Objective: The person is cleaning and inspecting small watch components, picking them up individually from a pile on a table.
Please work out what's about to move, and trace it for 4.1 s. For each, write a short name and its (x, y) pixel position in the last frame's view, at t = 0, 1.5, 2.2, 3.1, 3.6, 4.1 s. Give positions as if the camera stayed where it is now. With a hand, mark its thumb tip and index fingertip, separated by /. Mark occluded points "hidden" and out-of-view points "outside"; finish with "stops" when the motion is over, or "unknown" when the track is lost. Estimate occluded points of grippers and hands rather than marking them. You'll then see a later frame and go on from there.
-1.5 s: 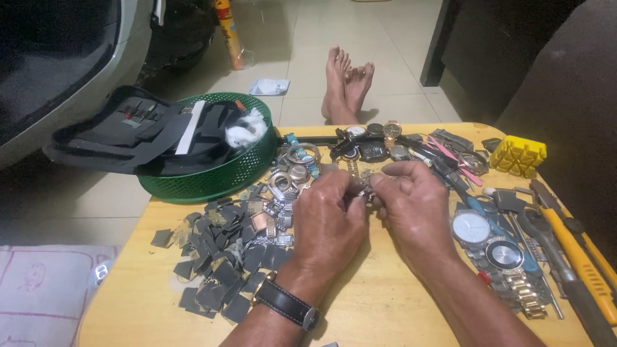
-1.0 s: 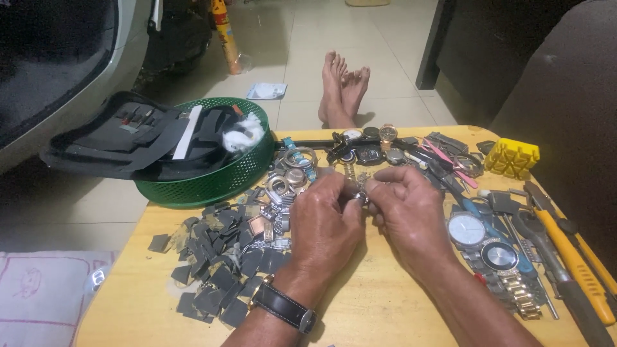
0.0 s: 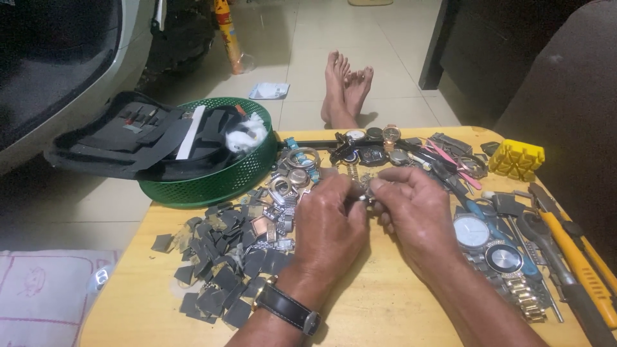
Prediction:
left hand: (351, 200)/(360, 197) (352, 200)/(362, 194) (349, 198)/(359, 194) (359, 188)/(363, 176) (356, 187)/(358, 178) (371, 188)/(363, 182)
right hand: (379, 184)/(381, 176) (372, 187)/(372, 180) (367, 191)/(367, 185) (386, 178)/(383, 176) (384, 186)/(383, 173) (392, 181)/(386, 175)

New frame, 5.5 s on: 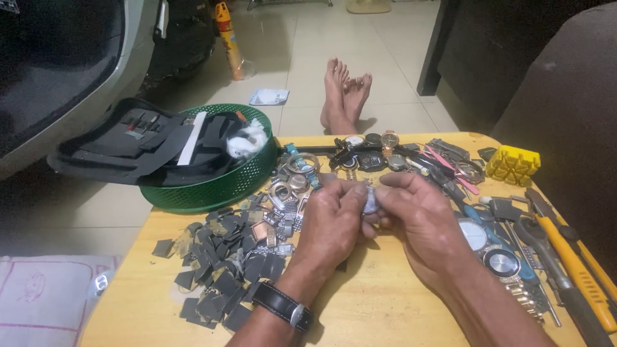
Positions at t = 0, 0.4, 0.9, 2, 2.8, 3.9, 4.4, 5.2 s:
left hand: (359, 188)/(367, 192) (361, 190)/(362, 193) (352, 184)/(357, 191) (357, 186)/(358, 185) (361, 188)/(358, 185) (352, 184)/(351, 183) (362, 193)/(350, 175) (366, 201)/(363, 174)
right hand: (378, 190)/(379, 177) (376, 199)/(375, 176) (372, 200)/(372, 182) (374, 182)/(379, 173) (382, 175)/(389, 172) (375, 184)/(383, 174) (374, 179)/(382, 173) (370, 184)/(370, 179)

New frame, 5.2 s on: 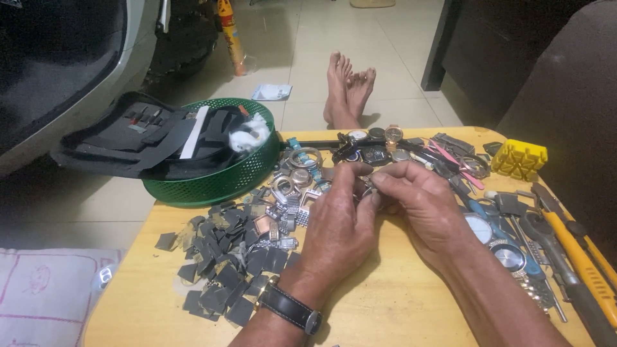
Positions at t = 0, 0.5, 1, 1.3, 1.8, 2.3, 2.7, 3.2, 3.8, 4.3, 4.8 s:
left hand: (371, 194)/(368, 167) (372, 196)/(369, 167) (369, 199)/(362, 165) (371, 202)/(368, 169) (360, 189)/(363, 178) (358, 188)/(354, 174) (361, 183)/(362, 184) (362, 187)/(364, 182) (375, 195)/(373, 189) (373, 190)/(371, 189) (368, 186)/(366, 179)
right hand: (375, 177)/(375, 173) (375, 180)/(375, 174) (375, 184)/(373, 179) (371, 184)/(371, 180) (375, 179)/(375, 170) (382, 179)/(383, 168) (379, 177)/(384, 165) (378, 178)/(384, 165) (382, 176)/(387, 164) (389, 171)/(393, 165) (390, 170)/(392, 164)

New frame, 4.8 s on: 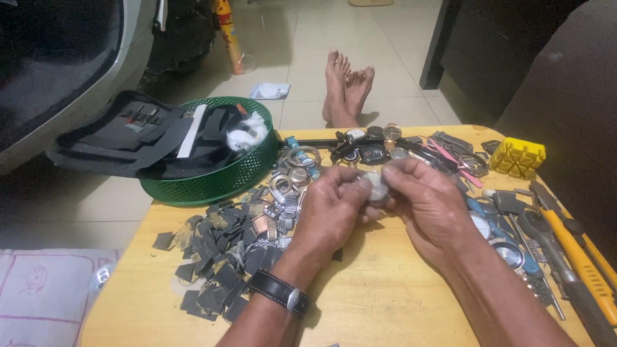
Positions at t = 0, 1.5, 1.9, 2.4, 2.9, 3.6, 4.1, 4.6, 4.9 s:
left hand: (365, 184)/(364, 177) (362, 180)/(368, 173) (359, 178)/(364, 174) (374, 187)/(371, 179) (378, 188)/(376, 181) (371, 196)/(373, 188) (374, 198)/(377, 190) (377, 201)/(381, 193) (374, 196)/(379, 187)

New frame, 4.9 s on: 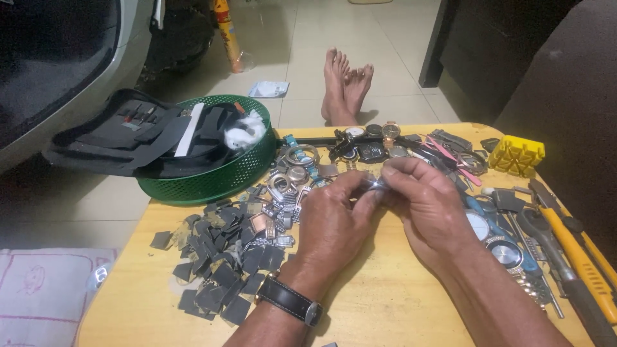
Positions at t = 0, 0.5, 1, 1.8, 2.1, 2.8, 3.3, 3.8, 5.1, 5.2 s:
left hand: (374, 196)/(379, 186) (371, 196)/(376, 184) (372, 198)/(375, 189) (371, 190)/(374, 182) (370, 187)/(371, 181) (368, 186)/(367, 181) (369, 179)/(369, 180) (368, 178)/(369, 178) (366, 182)/(368, 177) (369, 184)/(369, 178)
right hand: (387, 168)/(386, 161) (378, 171)/(376, 166) (376, 171)/(380, 165) (381, 169)/(387, 165) (382, 170)/(374, 165) (385, 170)/(377, 163) (390, 170)/(382, 160) stops

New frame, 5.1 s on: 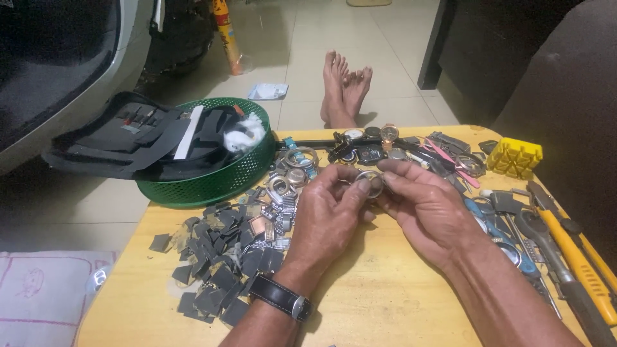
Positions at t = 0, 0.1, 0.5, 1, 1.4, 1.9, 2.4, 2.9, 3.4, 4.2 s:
left hand: (365, 183)/(367, 178) (367, 186)/(367, 179) (367, 187)/(366, 179) (367, 186)/(372, 180) (373, 186)/(373, 178) (368, 182)/(368, 176) (368, 184)/(371, 175) (367, 195)/(372, 187) (367, 201)/(370, 191) (362, 200)/(366, 192)
right hand: (388, 173)/(381, 160) (389, 175)/(381, 161) (388, 175)/(383, 162) (391, 171)/(386, 161) (392, 168)/(386, 162) (388, 169)/(383, 163) (385, 169)/(377, 167) (378, 174)/(373, 170) (377, 177)/(372, 172) (373, 179)/(374, 170)

